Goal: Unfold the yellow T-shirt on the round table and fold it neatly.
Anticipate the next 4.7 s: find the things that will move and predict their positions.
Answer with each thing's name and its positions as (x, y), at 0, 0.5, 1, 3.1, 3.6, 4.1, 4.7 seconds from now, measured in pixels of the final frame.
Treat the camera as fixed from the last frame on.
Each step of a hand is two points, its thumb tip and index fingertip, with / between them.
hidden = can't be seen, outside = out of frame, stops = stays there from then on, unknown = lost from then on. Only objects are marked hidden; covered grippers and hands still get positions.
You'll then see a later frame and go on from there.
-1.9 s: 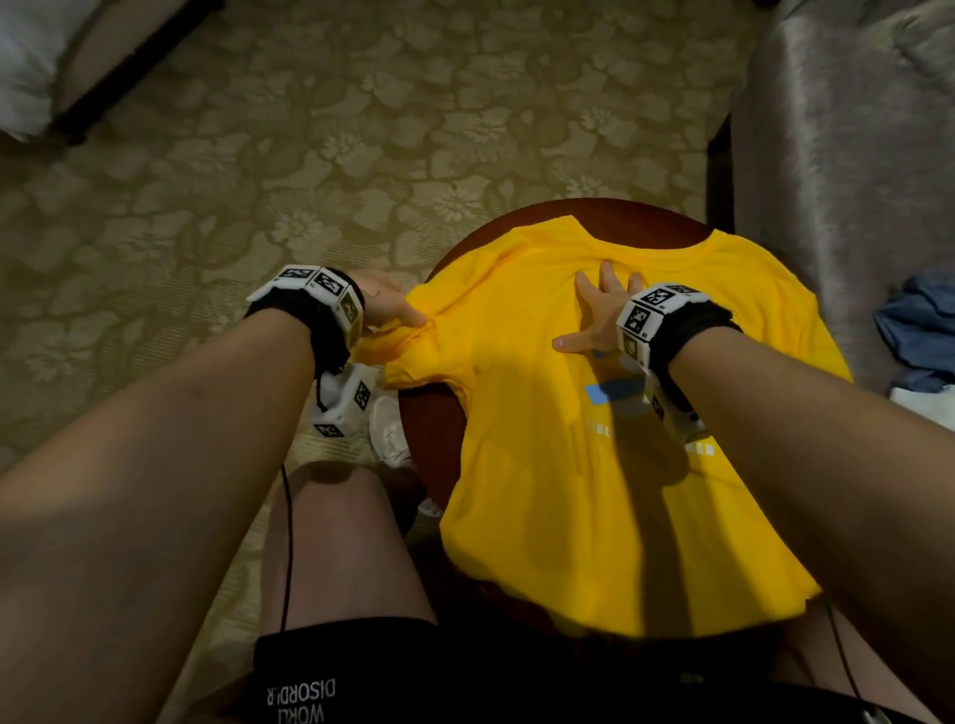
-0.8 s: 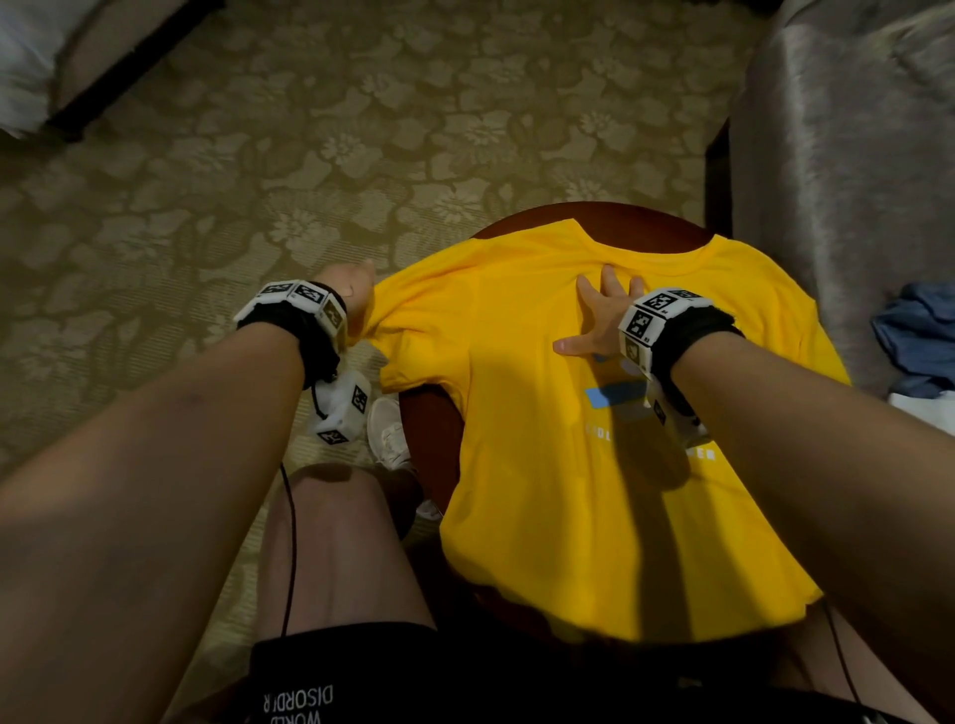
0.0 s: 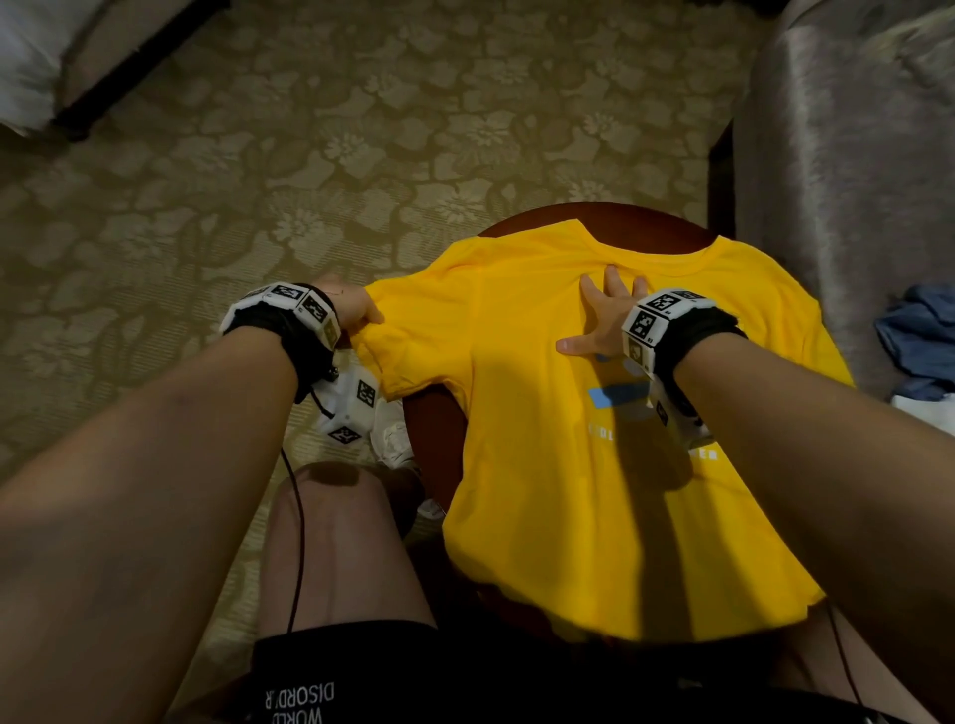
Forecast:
yellow T-shirt: (600, 428) (602, 430) (610, 429) (676, 453) (665, 446) (670, 449) (709, 455)
left hand: (385, 317)/(368, 317) (449, 254)/(445, 236) (512, 327)/(473, 334) (778, 410)/(764, 334) unknown
right hand: (555, 347)/(584, 278) (553, 346)/(584, 277) (551, 345)/(582, 276) (932, 410)/(906, 409) (905, 381)/(888, 373) (925, 375)/(919, 352) (912, 318)/(890, 295)

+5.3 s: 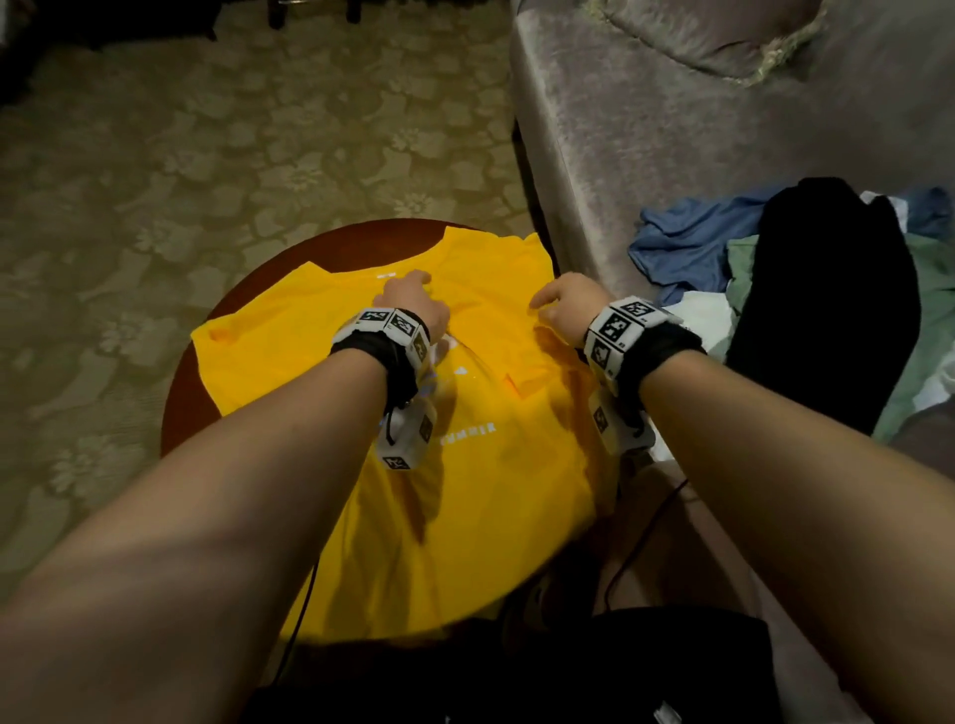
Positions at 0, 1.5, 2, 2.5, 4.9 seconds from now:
yellow T-shirt: (448, 425) (390, 432) (380, 465) (377, 458) (367, 392)
left hand: (434, 305)/(425, 279) (273, 429)/(245, 395) (232, 506)/(221, 516) (164, 508)/(153, 482) (148, 429)/(169, 416)
right hand: (545, 311)/(529, 307) (539, 409)/(541, 387) (585, 510)/(589, 475) (599, 434)/(615, 386) (574, 389)/(568, 380)

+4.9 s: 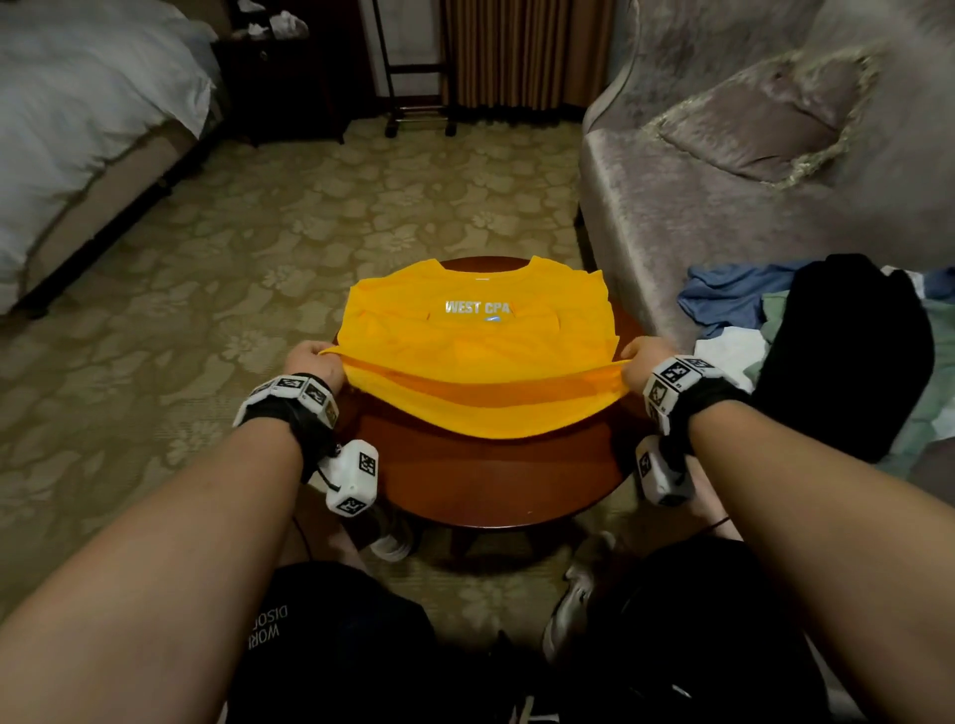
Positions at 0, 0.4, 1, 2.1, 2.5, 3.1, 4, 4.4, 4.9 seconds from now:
yellow T-shirt: (479, 355) (480, 353) (490, 368) (514, 439) (516, 433) (501, 492) (488, 366) (489, 385) (487, 373)
right hand: (634, 371)/(628, 368) (660, 376)/(663, 371) (739, 351)/(727, 362) (931, 282)/(898, 241) outside/(929, 247) (741, 383)/(746, 371) (634, 230)/(629, 251) (594, 263)/(607, 261) (522, 354)/(533, 332)

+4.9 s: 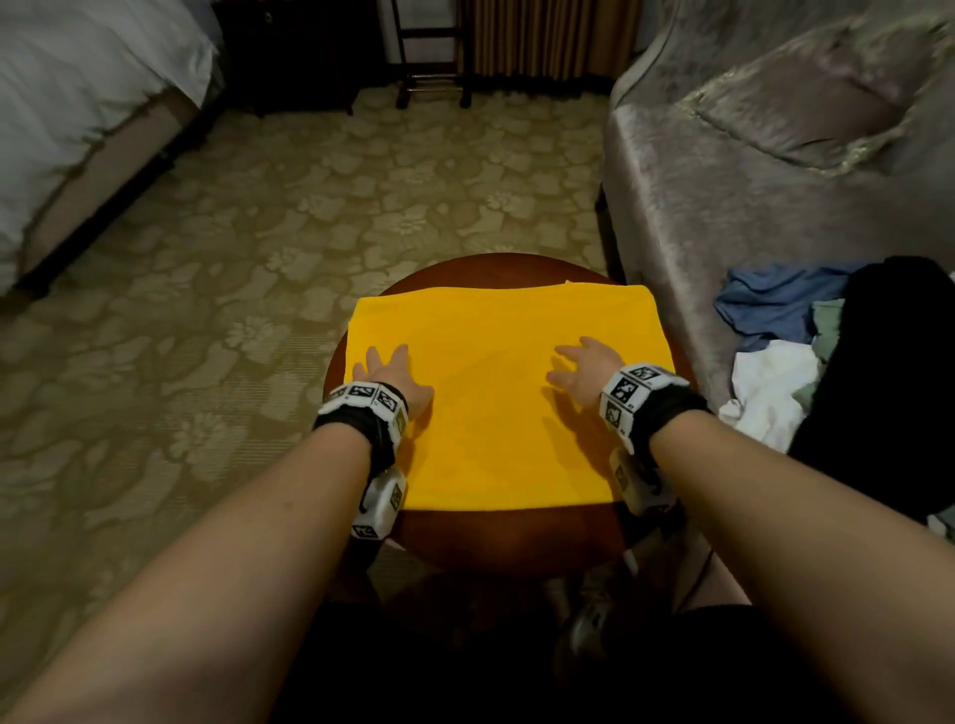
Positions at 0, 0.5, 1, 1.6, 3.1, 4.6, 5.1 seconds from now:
yellow T-shirt: (504, 397) (504, 397) (504, 397) (508, 391) (596, 385) (517, 386) (531, 391)
left hand: (428, 388)/(400, 347) (440, 420)/(398, 367) (413, 383)/(355, 352) (393, 391)/(384, 365) (589, 403)/(582, 381) (433, 383)/(405, 340) (465, 417)/(418, 392)
right hand: (546, 373)/(558, 346) (525, 436)/(555, 370) (524, 437)/(554, 371) (526, 428)/(556, 372) (630, 395)/(650, 404) (577, 375)/(595, 374) (563, 429)/(595, 373)

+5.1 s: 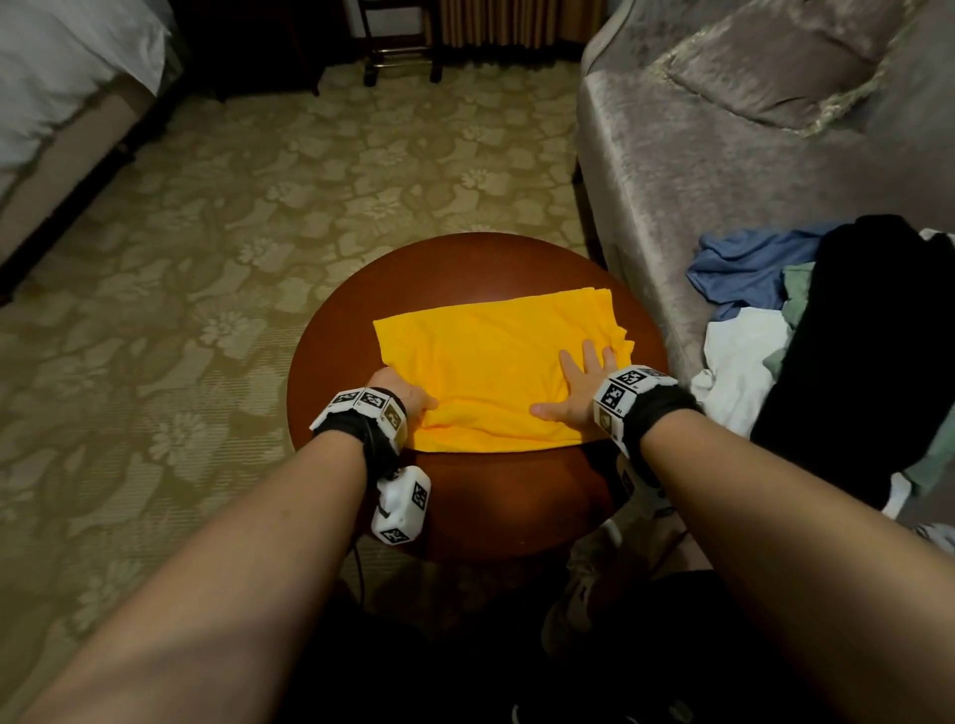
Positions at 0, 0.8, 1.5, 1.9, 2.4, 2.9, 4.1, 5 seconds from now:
yellow T-shirt: (500, 373) (482, 370) (493, 360) (540, 362) (535, 351) (533, 356) (495, 387) (491, 391)
left hand: (433, 403)/(385, 381) (384, 387)/(358, 350) (434, 348)/(420, 290) (531, 339)/(534, 277) (548, 386)/(511, 345) (556, 407)/(510, 352) (457, 381)/(421, 375) (455, 391)/(449, 379)
right hand: (532, 410)/(564, 351) (545, 347)/(559, 354) (534, 363)/(536, 353) (581, 327)/(562, 359) (569, 351)/(576, 359) (573, 342)/(577, 356) (536, 378)/(575, 368) (535, 378)/(573, 363)

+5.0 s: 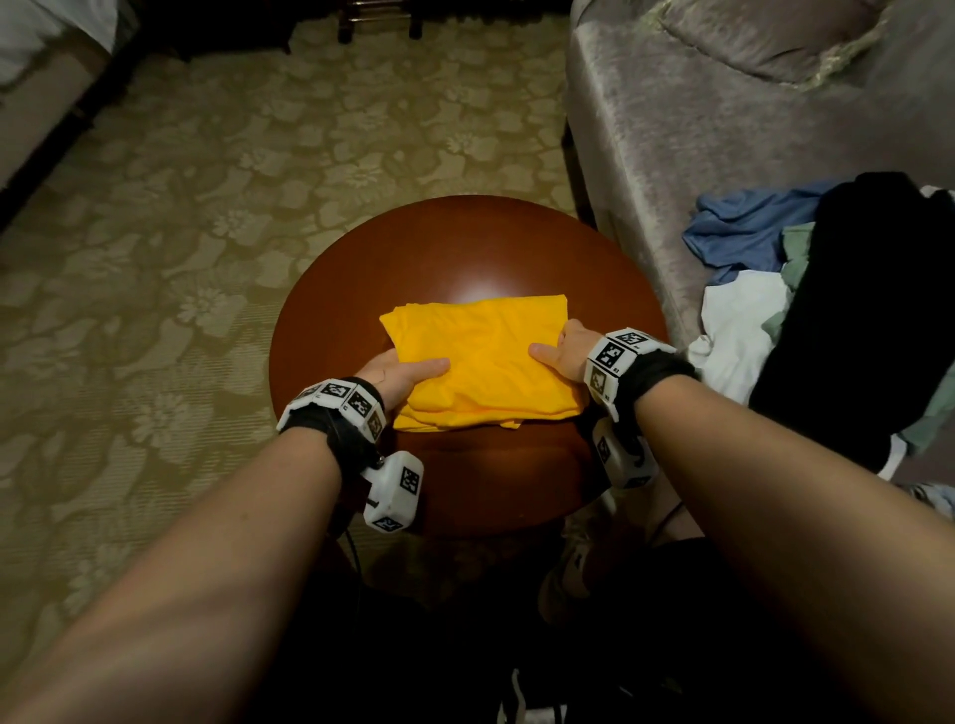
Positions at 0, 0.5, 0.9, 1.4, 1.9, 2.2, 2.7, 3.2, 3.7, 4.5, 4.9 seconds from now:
yellow T-shirt: (485, 361) (491, 339) (524, 259) (706, 90) (724, 71) outside outside outside outside outside outside
left hand: (448, 362)/(441, 350) (460, 299)/(446, 293) (472, 177)/(467, 177) outside outside outside/(649, 11) outside/(917, 170) outside outside (904, 397)/(854, 373) (868, 364)/(819, 360)
right hand: (530, 347)/(570, 331) (534, 324)/(563, 334) (560, 229)/(561, 281) (761, 49)/(617, 149) (749, 33)/(667, 93) (937, 100)/(849, 166) outside outside outside outside (830, 388)/(865, 388)

